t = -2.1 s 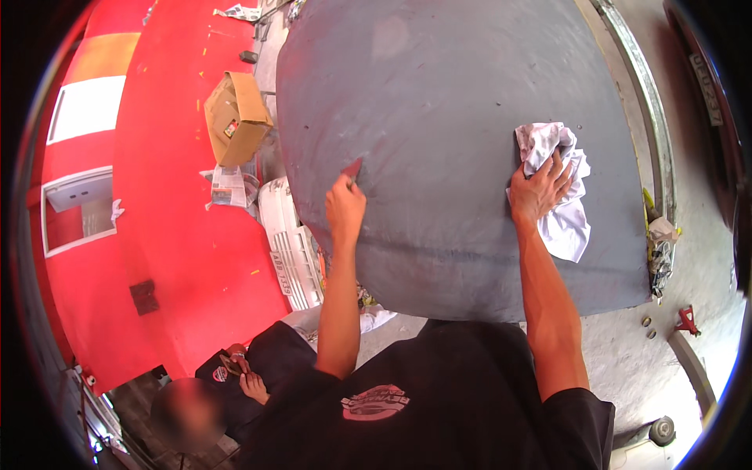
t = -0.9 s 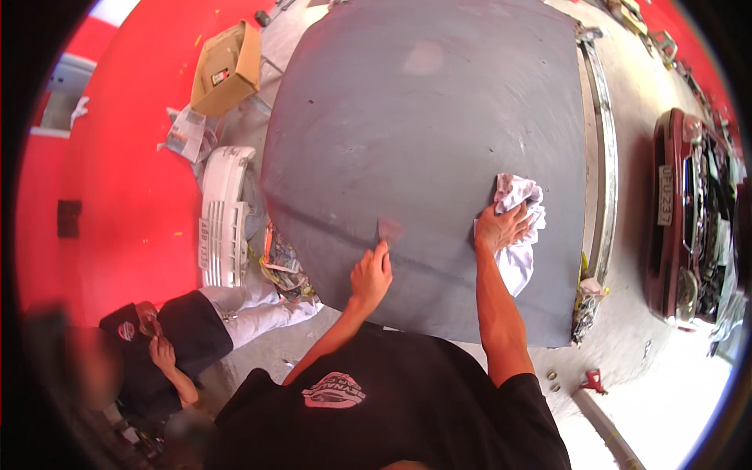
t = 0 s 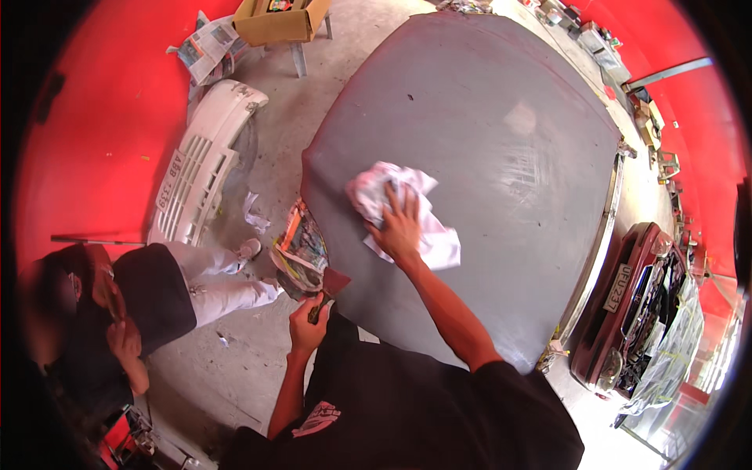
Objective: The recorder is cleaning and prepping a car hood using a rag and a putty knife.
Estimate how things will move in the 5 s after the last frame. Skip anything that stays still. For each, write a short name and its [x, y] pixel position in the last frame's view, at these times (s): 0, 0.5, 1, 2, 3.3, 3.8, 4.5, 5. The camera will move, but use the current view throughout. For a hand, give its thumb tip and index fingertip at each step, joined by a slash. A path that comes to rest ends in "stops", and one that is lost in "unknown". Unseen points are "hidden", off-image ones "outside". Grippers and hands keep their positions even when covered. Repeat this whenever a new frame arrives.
white rag: [402, 211] [409, 114] [527, 279] [529, 335] [497, 358] [421, 301] [502, 350] [447, 271]
putty knife: [327, 293] [281, 288] [290, 275] [390, 318] [412, 346] [325, 336] [395, 381] [326, 350]
left hand: [325, 309]/[320, 297] [281, 304]/[277, 295] [289, 290]/[285, 281] [386, 334]/[381, 321] [397, 357]/[401, 347] [319, 349]/[317, 336] [388, 393]/[385, 384] [325, 363]/[320, 352]
right hand: [369, 228]/[383, 208] [385, 116]/[398, 95] [529, 260]/[545, 276] [522, 322]/[540, 323] [486, 352]/[495, 354] [396, 310]/[416, 298] [488, 344]/[497, 346] [406, 277]/[423, 266]

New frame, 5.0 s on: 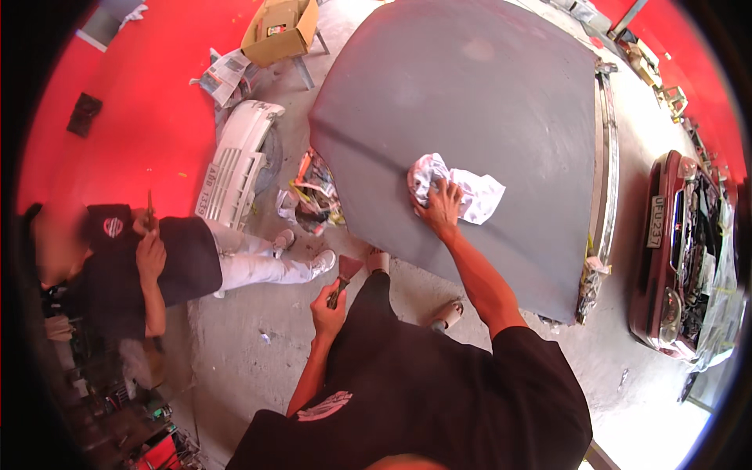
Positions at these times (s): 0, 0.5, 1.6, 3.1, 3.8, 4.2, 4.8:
white rag: [452, 189] [353, 110] [542, 292] [509, 285] [507, 266] [449, 247] [494, 258]
putty knife: [343, 278] [288, 284] [439, 310] [421, 260] [378, 320] [350, 352] [359, 332]
left hand: [343, 293]/[337, 282] [290, 299]/[285, 291] [434, 324]/[431, 313] [417, 276]/[410, 268] [382, 329]/[375, 328] [352, 363]/[347, 364] [363, 343]/[358, 344]
right hand: [414, 201]/[429, 190] [319, 137]/[322, 124] [530, 280]/[546, 279] [486, 287]/[501, 274] [479, 256]/[495, 246] [424, 266]/[423, 248] [465, 255]/[484, 243]

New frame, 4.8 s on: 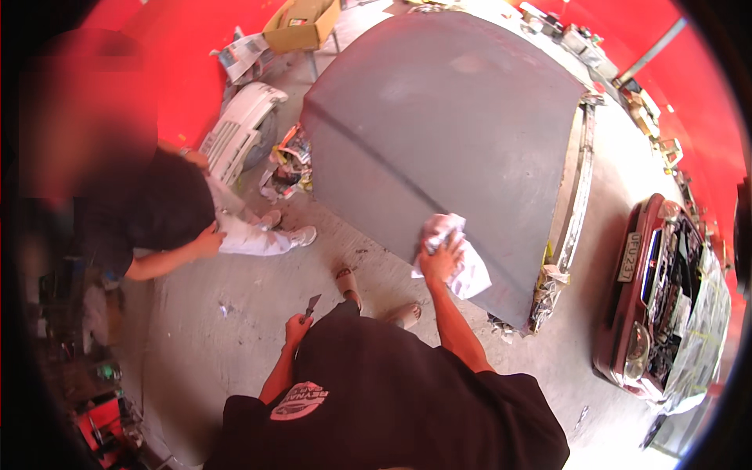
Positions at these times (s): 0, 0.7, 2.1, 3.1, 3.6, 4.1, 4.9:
white rag: [451, 254] [457, 229] [466, 234] [468, 234] [468, 236] [468, 236] [397, 221]
putty knife: [310, 308] [341, 212] [331, 196] [334, 219] [328, 194] [325, 173] [304, 213]
left hand: [312, 319]/[307, 320] [341, 226]/[335, 211] [331, 200]/[327, 190] [334, 213]/[329, 211] [328, 193]/[324, 192] [326, 171]/[322, 171] [303, 222]/[300, 214]
right hand: [423, 245]/[444, 238] [431, 218]/[453, 212] [446, 226]/[478, 221] [448, 223]/[484, 224] [448, 226]/[483, 226] [448, 227]/[480, 224] [363, 230]/[370, 223]

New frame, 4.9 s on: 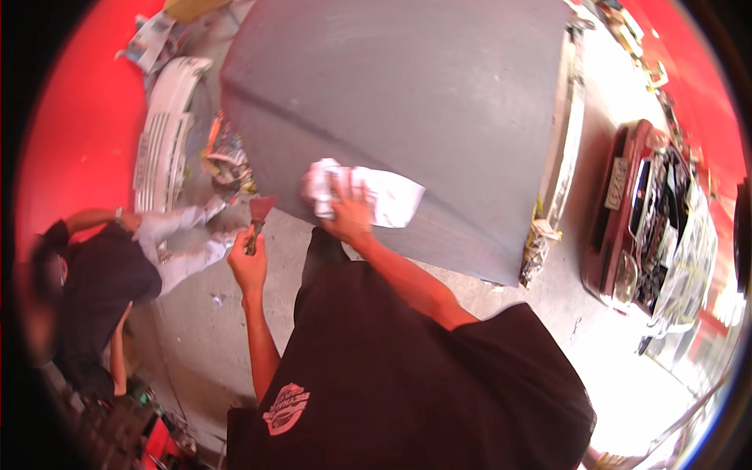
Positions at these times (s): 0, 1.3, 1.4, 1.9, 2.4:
white rag: [362, 195] [486, 242] [475, 234] [446, 204] [412, 199]
putty knife: [257, 220] [409, 143] [408, 148] [417, 154] [417, 154]
left hand: [259, 236]/[253, 228] [399, 168]/[393, 157] [387, 171]/[382, 165] [271, 291]/[271, 294] [269, 291]/[272, 290]
right hand: [326, 216]/[332, 205] [476, 224]/[500, 229] [460, 218]/[486, 216] [429, 182]/[461, 191] [384, 176]/[429, 187]

